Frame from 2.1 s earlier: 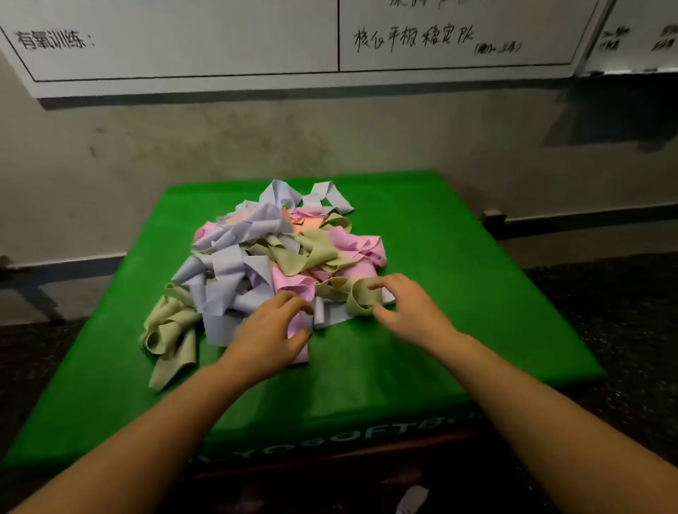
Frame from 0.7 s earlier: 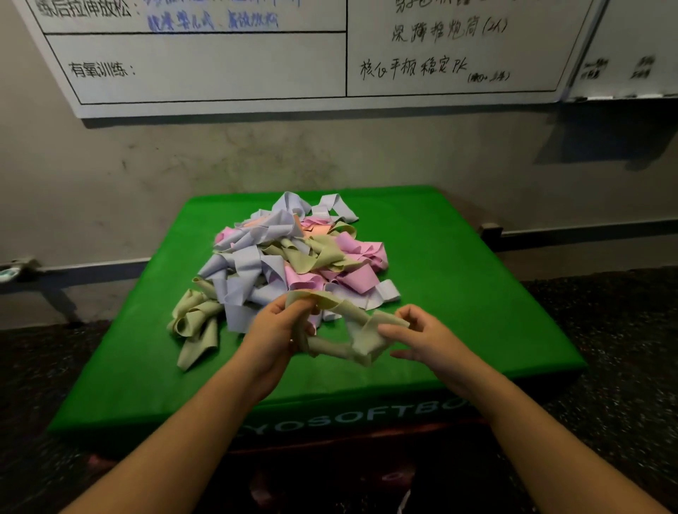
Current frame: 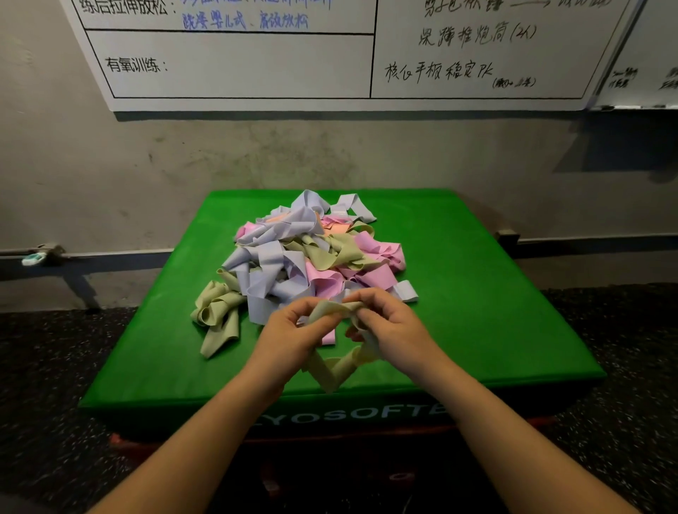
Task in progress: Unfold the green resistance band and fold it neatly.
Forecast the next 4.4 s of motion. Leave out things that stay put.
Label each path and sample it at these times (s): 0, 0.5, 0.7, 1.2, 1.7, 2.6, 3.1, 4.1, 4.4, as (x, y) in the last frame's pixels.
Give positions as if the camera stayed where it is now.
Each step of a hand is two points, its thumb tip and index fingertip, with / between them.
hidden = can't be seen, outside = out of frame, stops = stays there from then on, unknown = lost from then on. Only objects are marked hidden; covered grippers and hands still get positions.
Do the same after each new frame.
green resistance band: (339, 334) (355, 340) (367, 345) (366, 346) (372, 335) (345, 364) (357, 349) (361, 326) (340, 321)
left hand: (341, 315)/(342, 313) (350, 337)/(342, 320) (350, 365)/(361, 318) (354, 344)/(356, 325) (343, 336)/(330, 330) (334, 350)/(333, 348) (335, 361)/(342, 356) (348, 305)/(359, 297) (318, 290)/(326, 277)
right hand: (356, 309)/(342, 305) (375, 314)/(372, 327) (394, 307)/(388, 319) (374, 343)/(370, 340) (383, 322)/(397, 322) (357, 357)/(350, 339) (383, 319)/(377, 317) (377, 347)/(381, 326) (383, 351)/(384, 359)

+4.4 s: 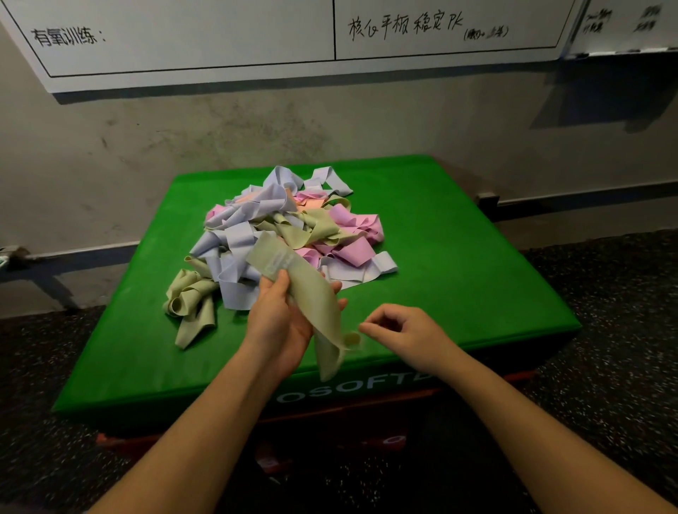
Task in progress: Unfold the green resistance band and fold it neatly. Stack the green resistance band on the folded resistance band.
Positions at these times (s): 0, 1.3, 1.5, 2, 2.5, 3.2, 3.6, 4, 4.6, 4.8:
green resistance band: (312, 299) (316, 308) (312, 307) (319, 310) (317, 309) (382, 266) (437, 270) (442, 282) (437, 263) (437, 263)
left hand: (286, 268)/(294, 254) (263, 283)/(274, 275) (260, 282)/(271, 273) (268, 284)/(279, 274) (274, 285)/(286, 277) (355, 246)/(344, 236) (420, 236)/(412, 226) (422, 241)/(413, 231) (354, 264)/(360, 260) (308, 283)/(314, 277)
right hand: (359, 324)/(360, 332) (399, 317)/(367, 306) (390, 328)/(382, 318) (405, 304)/(403, 303) (403, 310)/(395, 299) (454, 317)/(448, 308) (478, 316)/(469, 314) (473, 331)/(466, 322) (417, 304)/(408, 293) (383, 302)/(375, 294)

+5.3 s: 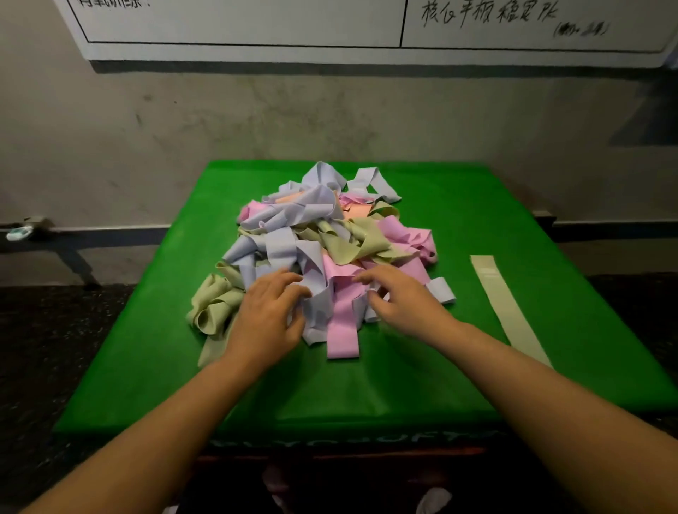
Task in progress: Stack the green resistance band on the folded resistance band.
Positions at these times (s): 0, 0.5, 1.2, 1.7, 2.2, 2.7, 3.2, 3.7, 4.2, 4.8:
green resistance band: (353, 243) (357, 243) (375, 249) (386, 272) (393, 279) (426, 297) (447, 323) (414, 356) (405, 366) (418, 356)
left hand: (299, 310)/(303, 297) (351, 273)/(352, 247) (347, 266)/(354, 234) (343, 269)/(351, 238) (345, 282)/(355, 246) (382, 270)/(392, 268) (395, 331)/(393, 300) (372, 327)/(384, 312) (364, 324)/(374, 319) (412, 364)/(421, 331)
right hand: (368, 293)/(352, 280) (358, 264)/(354, 248) (384, 246)/(390, 244) (384, 249)/(387, 270) (405, 280)/(410, 281) (441, 287)/(444, 271) (471, 314)/(449, 293) (436, 361)/(439, 334) (435, 345)/(458, 357) (475, 310)/(465, 304)

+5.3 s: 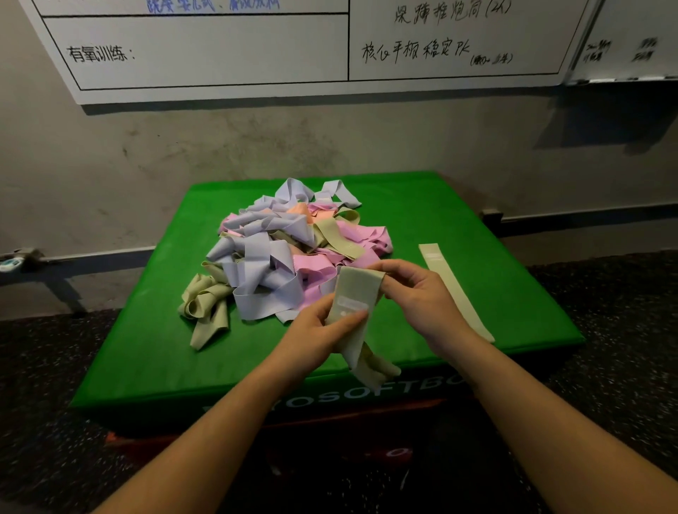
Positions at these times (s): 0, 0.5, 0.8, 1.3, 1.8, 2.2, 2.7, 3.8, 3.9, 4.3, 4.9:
green resistance band: (357, 320) (335, 302) (330, 304) (330, 313) (330, 309) (341, 320) (332, 319) (337, 314) (343, 315) (337, 317) (342, 310)
left hand: (363, 313)/(366, 299) (337, 298)/(342, 296) (332, 302)/(335, 300) (319, 294)/(322, 291) (322, 292)/(327, 290) (314, 292)/(318, 285) (300, 282)/(301, 277) (302, 280)/(303, 277) (311, 281)/(312, 278) (293, 282)/(288, 277) (301, 273)/(296, 265)
right hand: (372, 277)/(365, 270) (360, 324)/(348, 330) (370, 336)/(380, 348) (377, 327)/(386, 321) (375, 341)/(367, 344) (390, 328)/(370, 317) (391, 347)/(379, 324) (400, 344)/(388, 325) (410, 345)/(400, 322) (391, 353)/(395, 344) (406, 342)/(414, 340)

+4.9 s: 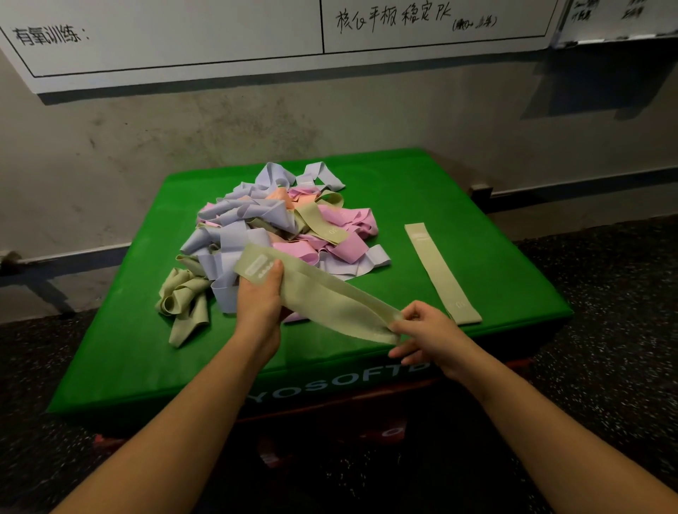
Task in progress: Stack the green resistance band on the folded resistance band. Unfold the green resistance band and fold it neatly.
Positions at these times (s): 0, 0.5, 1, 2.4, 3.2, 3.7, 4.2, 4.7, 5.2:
green resistance band: (321, 298) (330, 281) (356, 270) (408, 295) (424, 283) (435, 257) stops
left hand: (277, 262)/(272, 254) (305, 239)/(308, 238) (342, 239)/(345, 232) (418, 231)/(414, 221) (411, 231)/(415, 227) (326, 289)/(335, 287) (276, 286)/(281, 275) (306, 240)/(306, 236) (308, 244)/(298, 214)
right hand: (389, 326)/(398, 324) (413, 305)/(405, 279) (443, 299)/(440, 275) (474, 323)/(466, 317) (473, 306)/(464, 300) (407, 304)/(397, 298) (330, 264)/(319, 252) (325, 231)/(324, 230) (321, 241)/(327, 239)

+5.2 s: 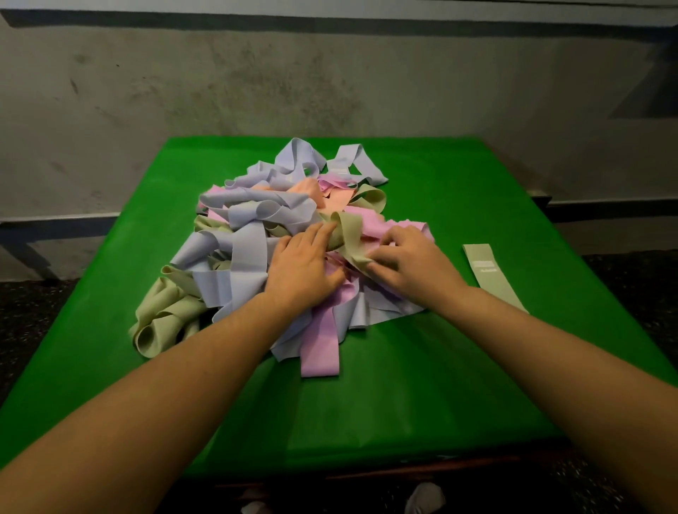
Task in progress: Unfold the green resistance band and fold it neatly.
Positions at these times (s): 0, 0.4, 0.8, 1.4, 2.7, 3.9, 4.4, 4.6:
green resistance band: (353, 242) (382, 239) (376, 276) (414, 309) (397, 445) (426, 351) (466, 331) (483, 321)
left hand: (343, 263)/(334, 219) (342, 266)/(342, 224) (345, 279)/(354, 241) (384, 281)/(400, 277) (427, 387)/(442, 356) (381, 271)/(384, 248) (411, 259)/(392, 228) (429, 260)/(413, 234)
right hand: (364, 265)/(369, 260) (407, 228)/(422, 220) (381, 309)/(397, 299) (421, 314)/(429, 318) (444, 356)/(448, 361) (478, 433)/(482, 385) (566, 421)/(547, 415) (593, 441)/(560, 408)

